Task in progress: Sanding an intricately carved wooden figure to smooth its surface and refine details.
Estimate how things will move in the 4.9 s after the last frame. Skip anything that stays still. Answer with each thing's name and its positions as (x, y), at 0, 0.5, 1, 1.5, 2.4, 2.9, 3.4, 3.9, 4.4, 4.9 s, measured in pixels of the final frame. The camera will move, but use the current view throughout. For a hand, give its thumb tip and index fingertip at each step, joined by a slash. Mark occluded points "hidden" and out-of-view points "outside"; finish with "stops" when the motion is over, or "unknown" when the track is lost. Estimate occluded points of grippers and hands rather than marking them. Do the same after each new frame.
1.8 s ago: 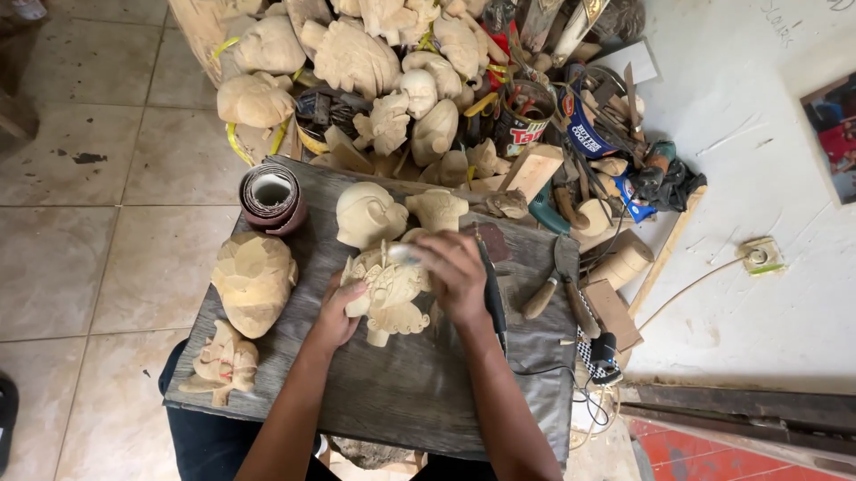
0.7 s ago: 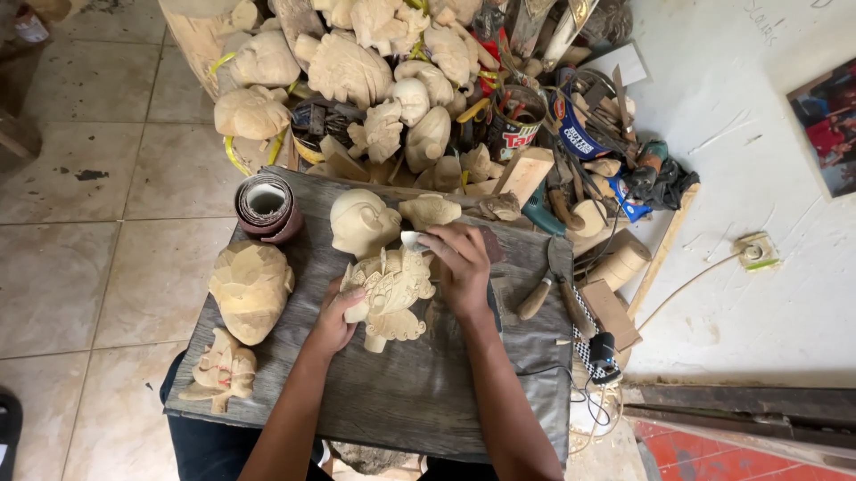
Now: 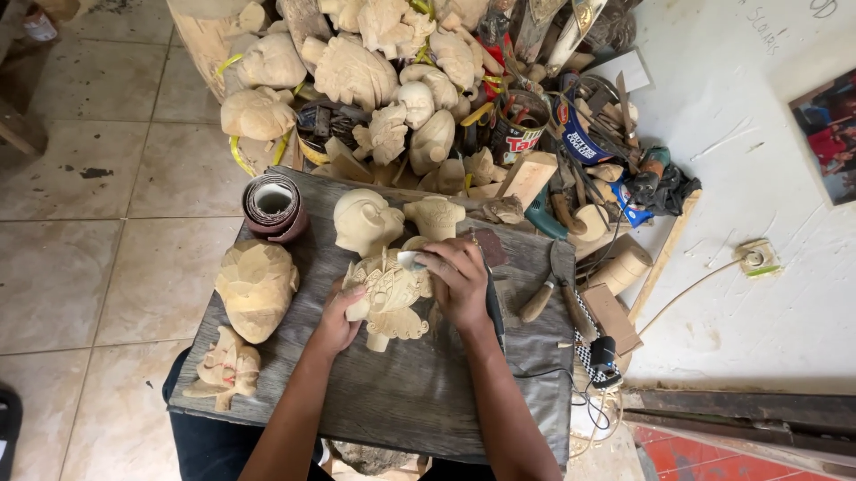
ornately carved wooden puppet head: (391, 295) (388, 292) (384, 292) (388, 290) (382, 289) stops
small white-backed sandpaper piece: (411, 259) (415, 258) (399, 283) (418, 259) (408, 267) (399, 280) (418, 259) (424, 245) (425, 249) (420, 268)
left hand: (366, 290)/(375, 279) (363, 285)/(376, 277) (358, 286)/(370, 279) (359, 285)/(372, 280) (357, 284)/(368, 279) (354, 284)/(369, 280) (347, 281)/(366, 272) (340, 282)/(362, 266) (338, 281)/(366, 261) (365, 287)/(363, 263)
right hand: (431, 257)/(418, 256) (438, 257)/(421, 257) (421, 269)/(406, 269) (433, 261)/(423, 257) (427, 261)/(408, 261) (423, 263)/(406, 268) (441, 255)/(423, 255) (442, 249)/(430, 250) (432, 257)/(424, 255) (433, 262)/(419, 261)

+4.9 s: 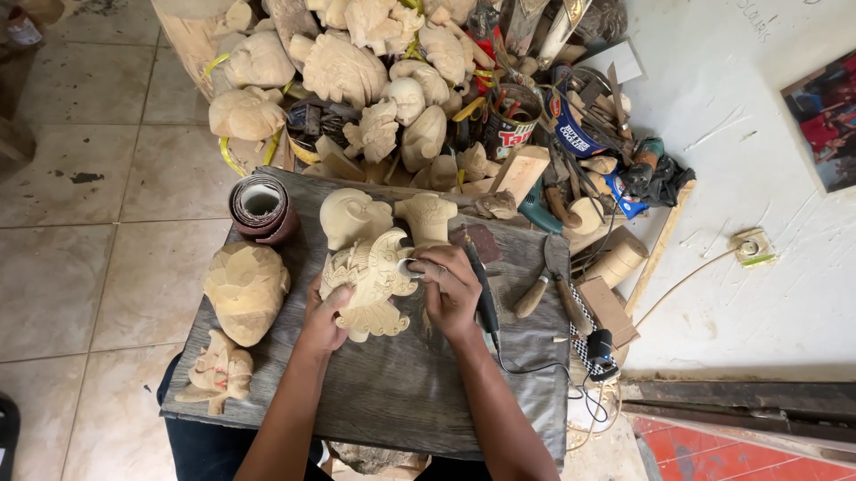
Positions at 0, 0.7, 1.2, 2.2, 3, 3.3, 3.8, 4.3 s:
ornately carved wooden puppet head: (368, 285) (365, 281) (366, 280) (349, 273) (356, 273) (361, 278) (361, 274) (351, 270)
small white-backed sandpaper piece: (408, 267) (408, 264) (416, 244) (399, 251) (482, 334) stops
black corded rotary tool: (483, 287) (483, 287) (483, 287) (483, 287) (462, 275) (474, 269) (420, 268) (403, 262)
left hand: (355, 288)/(352, 263) (351, 281)/(349, 263) (352, 283)/(351, 266) (311, 266)/(340, 244) (321, 264)/(338, 247) (330, 267)/(340, 247) (333, 269)/(336, 247) (322, 271)/(318, 247)
right hand: (421, 260)/(407, 260) (418, 260)/(409, 260) (432, 246)/(418, 247) (412, 259)/(408, 248) (460, 294)/(487, 268) (480, 288)/(489, 281) (440, 299)/(438, 258) (419, 287)/(419, 253)

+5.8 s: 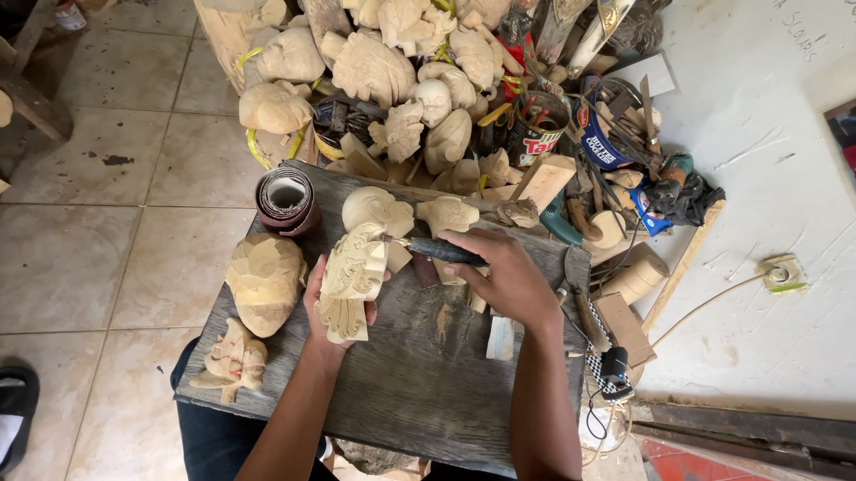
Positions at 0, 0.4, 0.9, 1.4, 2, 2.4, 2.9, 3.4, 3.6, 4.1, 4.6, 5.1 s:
ornately carved wooden puppet head: (352, 279) (358, 281) (362, 277) (386, 276) (378, 269) (372, 275) stops
black corded rotary tool: (445, 251) (443, 254) (446, 251) (449, 260) (440, 269) (434, 273) (436, 272) (441, 266) (441, 265) (441, 258) stops
left hand: (317, 258)/(369, 259) (320, 258)/(372, 264) (322, 257)/(372, 259) (373, 290)/(355, 253) (360, 271)/(349, 249) (343, 267)/(353, 251) stops
right hand: (449, 274)/(438, 234) (445, 274)/(433, 237) (447, 268)/(439, 233) (441, 274)/(429, 246) (426, 276)/(427, 267) (414, 280)/(421, 262) (416, 276)/(419, 262) (429, 280)/(414, 255) (431, 279)/(418, 251) (431, 271)/(421, 242) stops

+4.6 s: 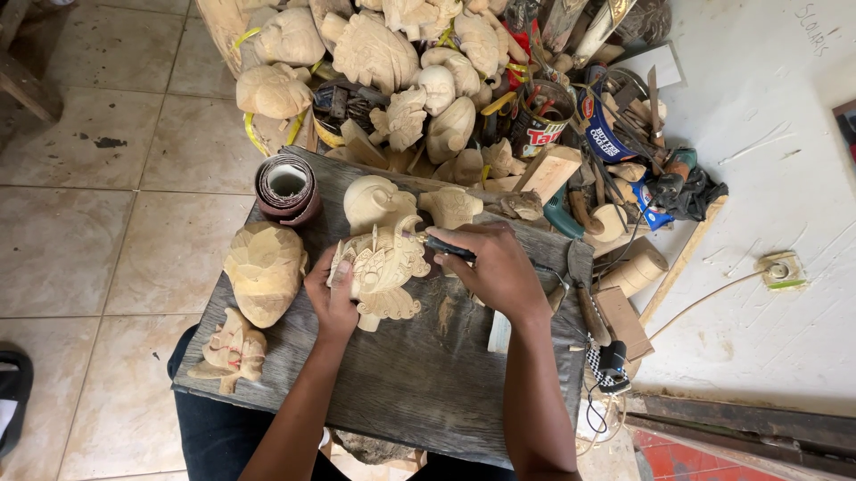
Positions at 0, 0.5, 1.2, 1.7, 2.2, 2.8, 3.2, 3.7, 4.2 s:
black corded rotary tool: (451, 249) (453, 250) (457, 243) (457, 245) (459, 244) (457, 243) (450, 250) (441, 266) (440, 271)
right hand: (441, 263)/(430, 233) (442, 262)/(433, 234) (445, 252)/(436, 219) (447, 257)/(438, 225) (447, 256)/(438, 224) (446, 254)/(437, 220) (442, 262)/(428, 232) (439, 280)/(418, 250) (436, 285)/(414, 254)

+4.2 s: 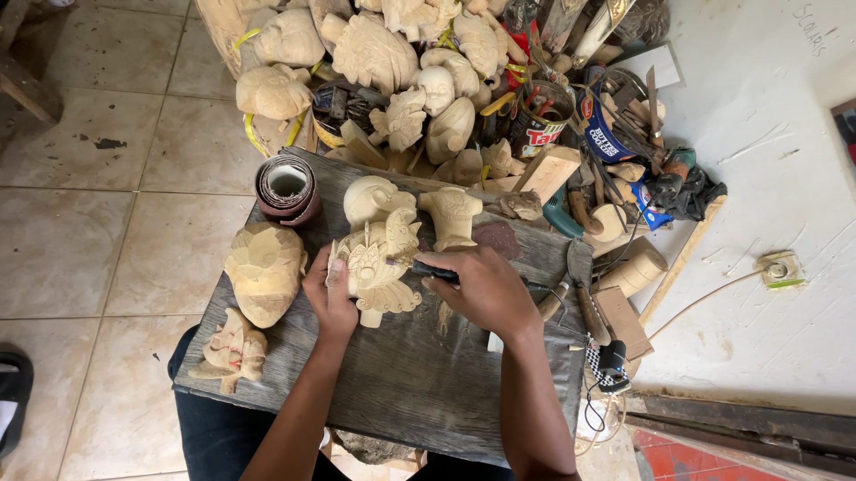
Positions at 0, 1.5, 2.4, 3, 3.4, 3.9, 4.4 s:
left hand: (340, 257)/(359, 245) (344, 258)/(363, 245) (363, 273)/(348, 242) (375, 280)/(352, 251) stops
right hand: (435, 286)/(413, 255) (437, 286)/(411, 259) (438, 273)/(429, 241) (433, 279)/(418, 245) (437, 283)/(423, 251) (423, 272)/(422, 259) (418, 273)/(423, 282)

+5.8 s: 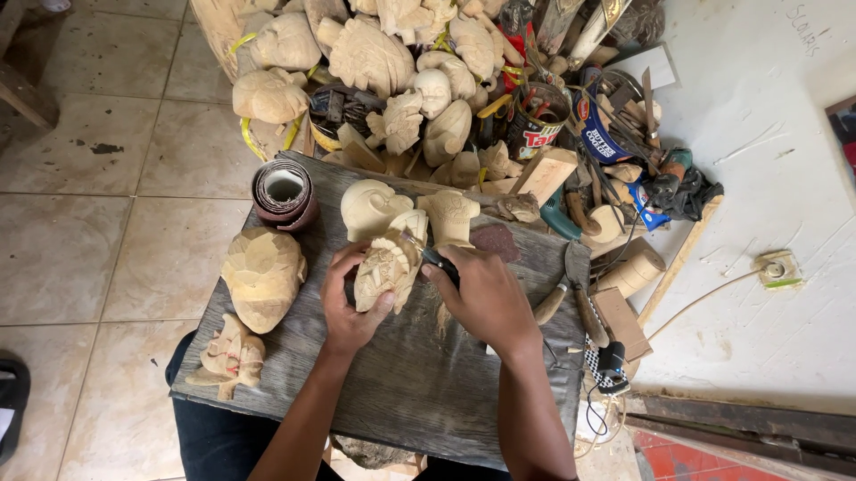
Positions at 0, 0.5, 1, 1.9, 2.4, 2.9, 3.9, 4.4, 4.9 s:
ornately carved wooden puppet head: (389, 263) (393, 266) (393, 266) (393, 265) (388, 264) (387, 264) (397, 276) stops
black corded rotary tool: (441, 265) (448, 271) (448, 274) (446, 272) (447, 276) (445, 273) (462, 275) (462, 268) (466, 277)
right hand: (428, 270)/(434, 269) (434, 275)/(438, 270) (434, 276)/(438, 276) (429, 270)/(439, 286) (428, 278)/(437, 288) (424, 277)/(429, 278) (449, 280)/(441, 255) (454, 274)/(443, 246) (453, 285)/(443, 259)

